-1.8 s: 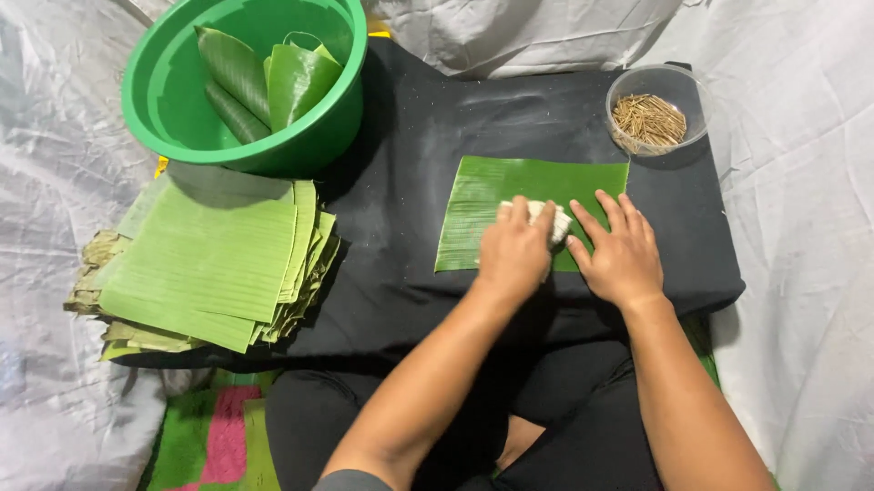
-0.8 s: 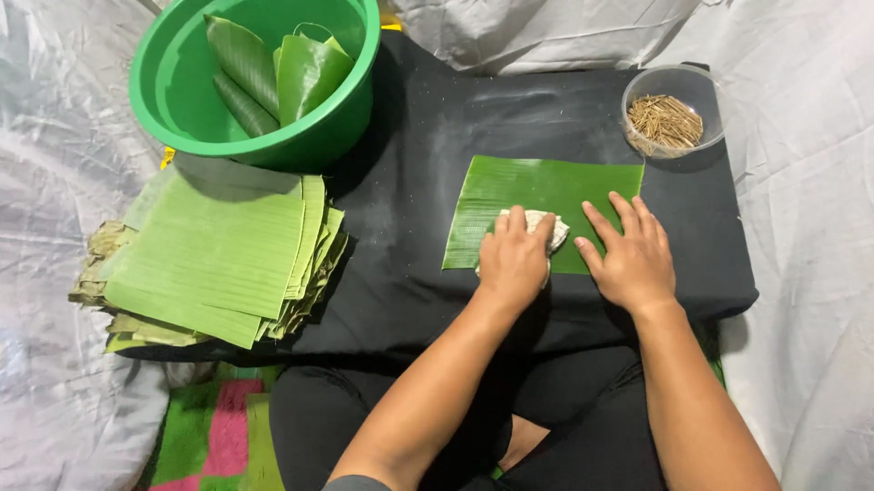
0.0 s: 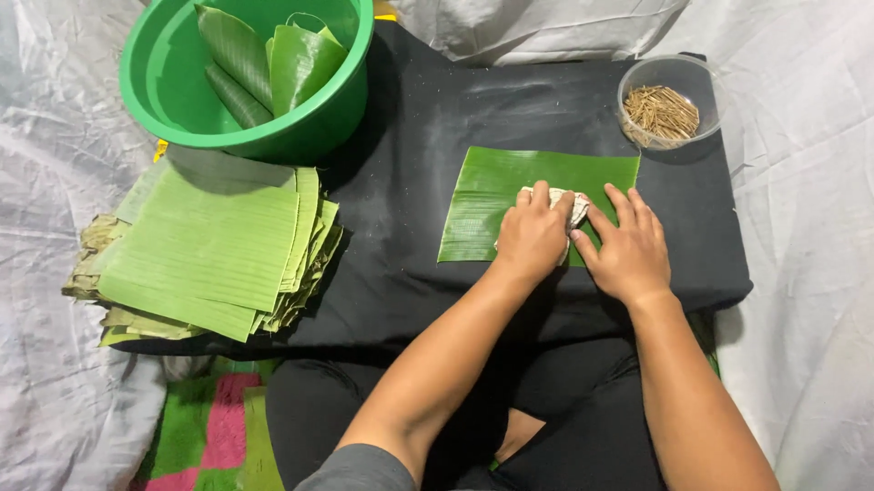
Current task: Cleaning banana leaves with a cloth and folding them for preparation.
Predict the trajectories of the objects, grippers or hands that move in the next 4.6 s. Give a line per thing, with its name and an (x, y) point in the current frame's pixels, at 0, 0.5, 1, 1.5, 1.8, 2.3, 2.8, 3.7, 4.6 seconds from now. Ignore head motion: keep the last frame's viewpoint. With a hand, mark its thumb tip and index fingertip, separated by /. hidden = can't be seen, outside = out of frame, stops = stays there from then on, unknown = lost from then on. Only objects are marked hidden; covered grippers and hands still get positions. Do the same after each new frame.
white cloth: (561, 209) (455, 187) (560, 190) (505, 152) (571, 171) (493, 172) (491, 194) (488, 206) (488, 198)
left hand: (560, 211)/(569, 198) (458, 184)/(460, 174) (556, 189)/(563, 179) (499, 151)/(508, 138) (569, 173)/(576, 160) (482, 173)/(488, 152) (459, 223)/(449, 197) (455, 225)/(460, 217) (454, 227)/(457, 215)
right hand: (577, 235)/(585, 202) (573, 233)/(581, 200) (576, 235)/(585, 211) (577, 237)/(585, 205) (577, 237)/(583, 205) (579, 233)/(589, 200) (464, 219)/(476, 186) (470, 234)/(469, 207) (477, 219)/(475, 193)

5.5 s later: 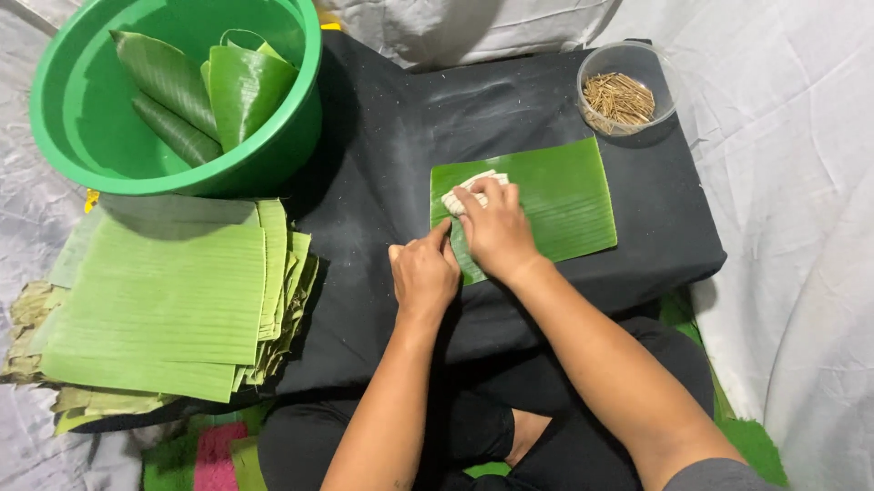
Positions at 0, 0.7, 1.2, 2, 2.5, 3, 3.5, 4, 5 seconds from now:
white cloth: (472, 192) (503, 160) (565, 152) (549, 186) (493, 221) (606, 205) (514, 203) (560, 166) (468, 172)
right hand: (467, 219)/(460, 193) (501, 184)/(494, 164) (551, 174)/(552, 148) (540, 211)/(539, 185) (497, 245)/(487, 224) (597, 223)/(597, 198) (511, 230)/(503, 207) (557, 193)/(552, 170) (473, 197)/(465, 180)

